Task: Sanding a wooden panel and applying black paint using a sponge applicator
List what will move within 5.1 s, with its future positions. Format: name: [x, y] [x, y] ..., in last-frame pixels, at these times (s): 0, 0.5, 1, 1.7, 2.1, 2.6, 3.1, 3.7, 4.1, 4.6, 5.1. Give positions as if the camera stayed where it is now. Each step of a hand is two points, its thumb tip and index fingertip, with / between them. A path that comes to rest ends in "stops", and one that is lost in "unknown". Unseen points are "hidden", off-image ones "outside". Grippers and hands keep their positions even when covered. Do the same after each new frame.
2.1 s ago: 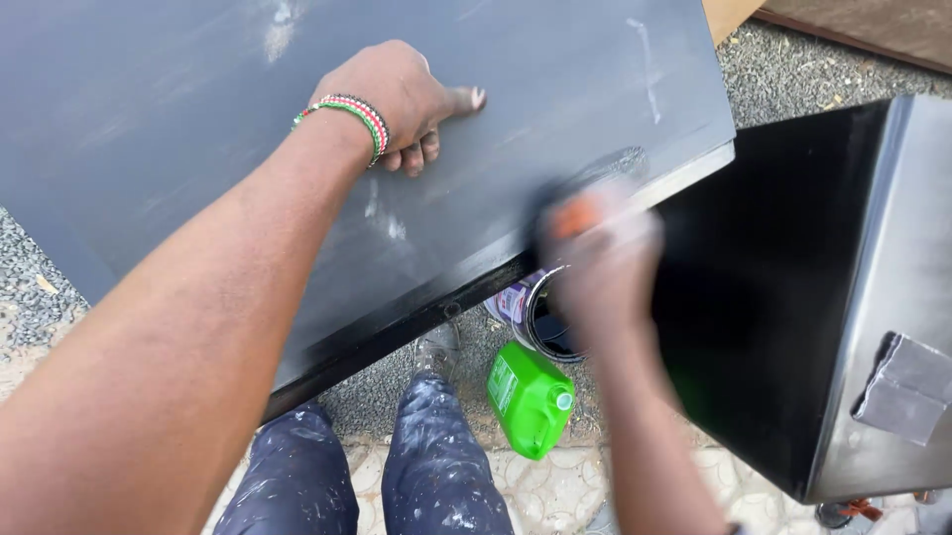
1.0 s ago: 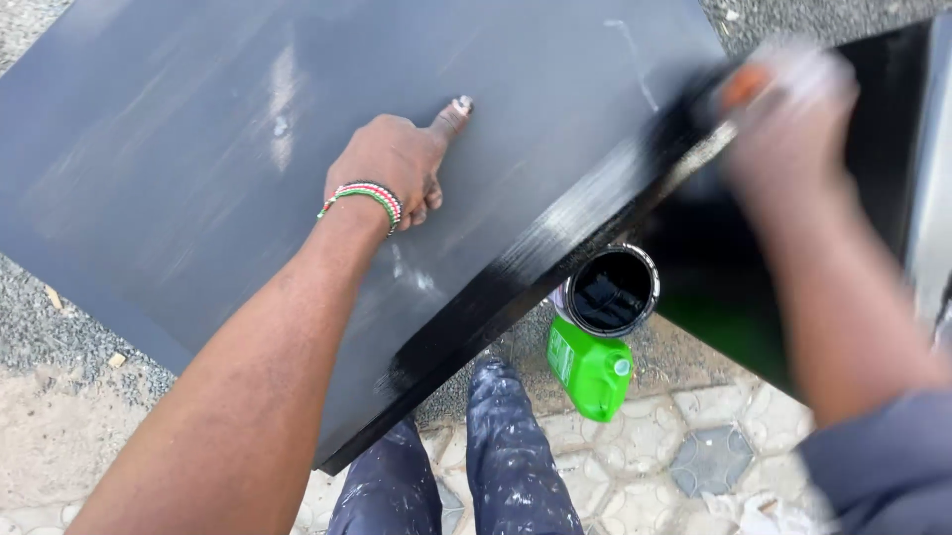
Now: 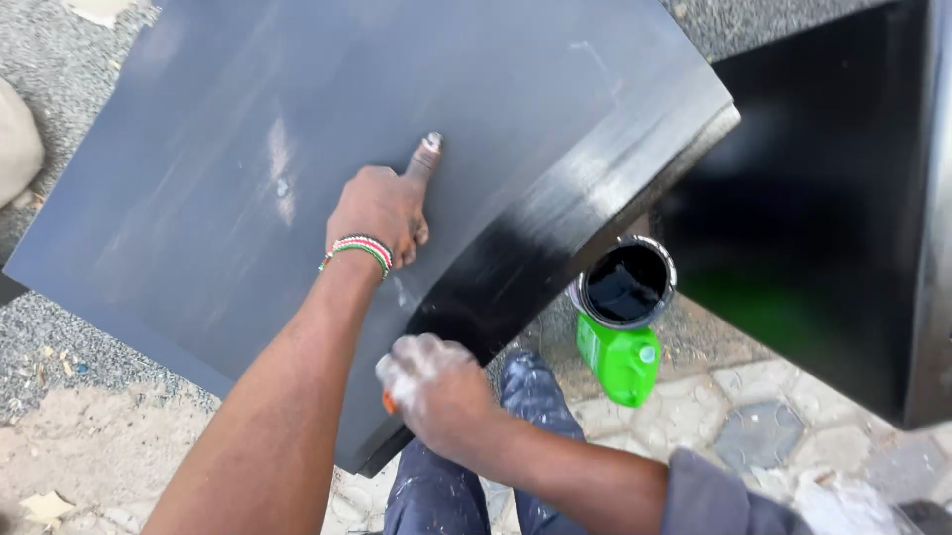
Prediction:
paint-soaked sponge applicator with orange cloth: [394, 392] [554, 164] [544, 380] [609, 264] [610, 262] [623, 286] [619, 290] [669, 304] [483, 369] [326, 496] [384, 445]
left hand: [438, 140]/[415, 234] [434, 130]/[413, 235] [424, 133]/[407, 231] [597, 362]/[587, 351] [596, 359]/[585, 348] [587, 330]/[569, 302] [586, 329]/[569, 296] [581, 381]/[591, 362] [246, 462]/[274, 443] [161, 503]/[190, 479] [174, 473]/[202, 450]
right hand: [423, 370]/[413, 349] [563, 194]/[571, 166] [547, 362]/[558, 352] [609, 265]/[611, 249] [610, 264]/[612, 251] [626, 276]/[621, 265] [613, 272]/[615, 281] [672, 284]/[643, 276] [473, 362]/[478, 350] [354, 483]/[349, 465] [397, 451]/[392, 438]

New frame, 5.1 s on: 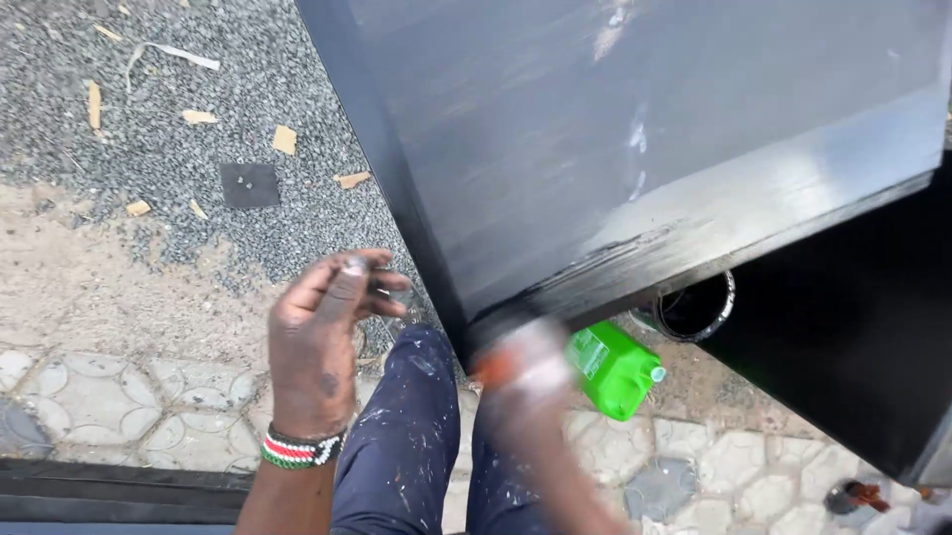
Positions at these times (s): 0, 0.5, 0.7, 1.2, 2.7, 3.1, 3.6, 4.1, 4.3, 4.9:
paint-soaked sponge applicator with orange cloth: [497, 348] [619, 277] [398, 367] [432, 335] [611, 200] outside [589, 185] [568, 345] [693, 376] [667, 284]
left hand: [344, 263]/[371, 255] [351, 253]/[379, 250] [361, 249]/[390, 246] [378, 239]/[404, 237] [534, 173]/[543, 159] [641, 86]/[601, 14] [595, 52]/[572, 1] [616, 217]/[607, 196] [676, 367]/[658, 342] [686, 338]/[663, 311]
right hand: [507, 360]/[515, 343] [614, 288]/[613, 293] [433, 381]/[433, 357] [478, 333]/[480, 310] [626, 221]/[639, 176] outside [594, 198]/[609, 174] [564, 337]/[572, 327] [692, 368]/[705, 367] [668, 289]/[672, 281]

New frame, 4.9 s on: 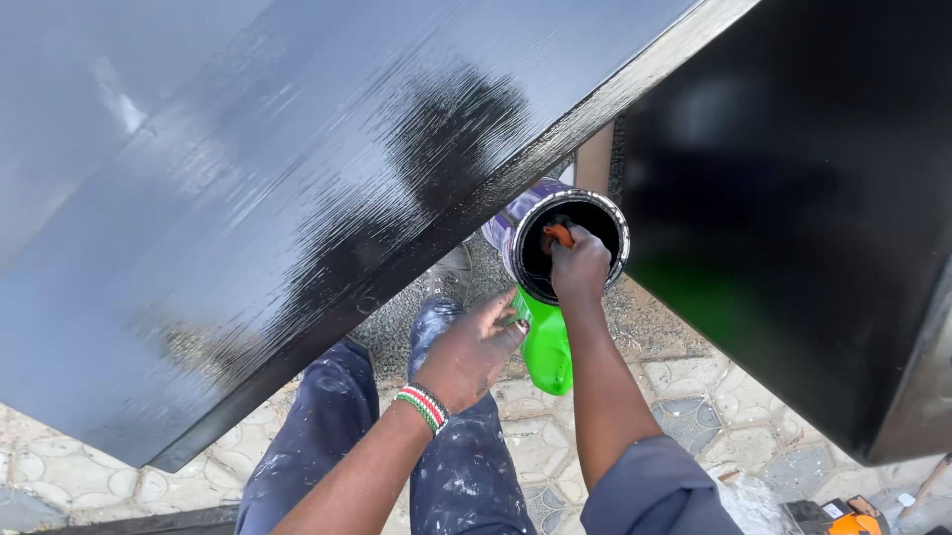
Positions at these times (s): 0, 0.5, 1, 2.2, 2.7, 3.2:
paint-soaked sponge applicator with orange cloth: [555, 238] [556, 234] [562, 269] [552, 265] [632, 249] outside
left hand: [521, 330]/[511, 290] [507, 333]/[499, 298] [504, 302]/[497, 279] [509, 281]/[507, 262] [461, 347]/[495, 324] outside
right hand: [556, 245]/[562, 231] [561, 238]/[558, 234] [568, 260]/[564, 242] [557, 242]/[556, 254] [661, 211]/[622, 197] outside

